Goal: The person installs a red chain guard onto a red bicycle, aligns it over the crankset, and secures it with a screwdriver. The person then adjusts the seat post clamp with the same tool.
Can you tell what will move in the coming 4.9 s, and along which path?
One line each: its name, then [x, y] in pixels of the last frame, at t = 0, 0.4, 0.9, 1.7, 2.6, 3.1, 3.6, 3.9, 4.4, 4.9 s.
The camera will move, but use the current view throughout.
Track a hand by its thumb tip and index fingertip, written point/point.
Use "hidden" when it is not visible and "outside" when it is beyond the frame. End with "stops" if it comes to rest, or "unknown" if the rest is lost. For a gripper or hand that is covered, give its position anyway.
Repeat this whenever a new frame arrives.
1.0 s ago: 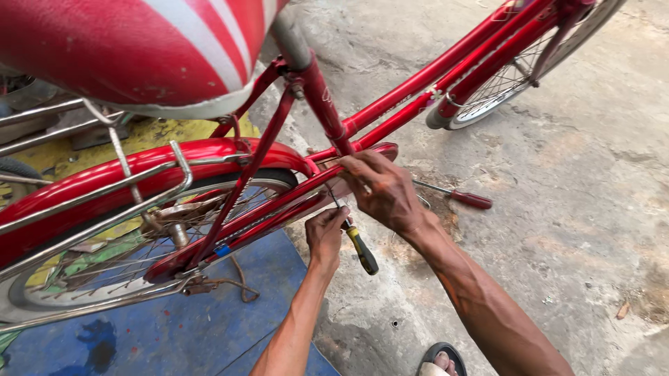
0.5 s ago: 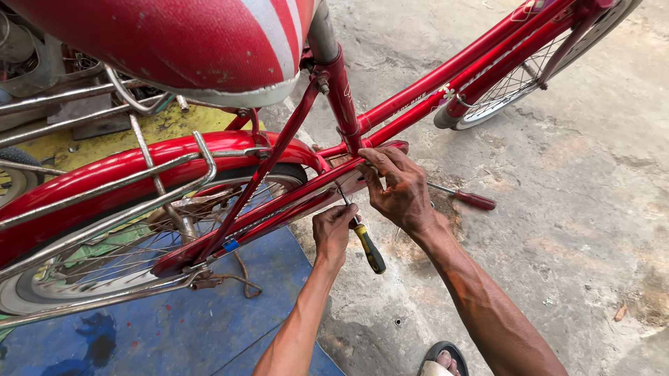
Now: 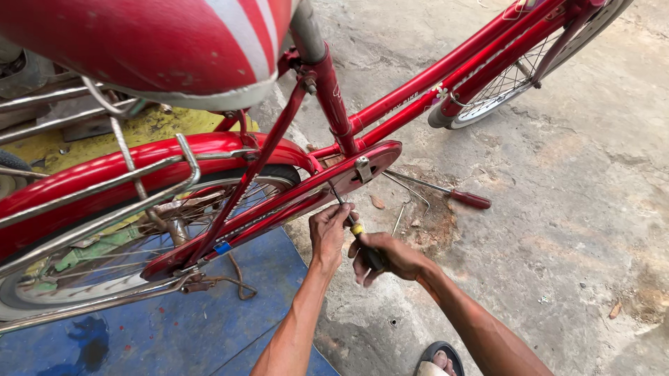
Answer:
yellow and black screwdriver: [358, 230] [362, 228] [362, 229] [360, 229] [371, 209] [371, 204] [405, 241] [444, 234] stops
left hand: [347, 205]/[355, 207] [346, 205]/[353, 207] [344, 206]/[351, 204] [342, 204]/[346, 198] [334, 206]/[333, 196] [332, 195]/[328, 191] [332, 195]/[332, 195] [332, 201]/[332, 196] [336, 206]/[332, 195] [334, 198]/[331, 193]
right hand: [365, 231]/[357, 247] [353, 242]/[361, 239] [352, 232]/[356, 236] [351, 226]/[354, 229] [351, 211]/[358, 186] [345, 204]/[352, 182] [387, 236]/[391, 240] [370, 212]/[374, 199] [357, 207]/[358, 186] [353, 206]/[353, 182]

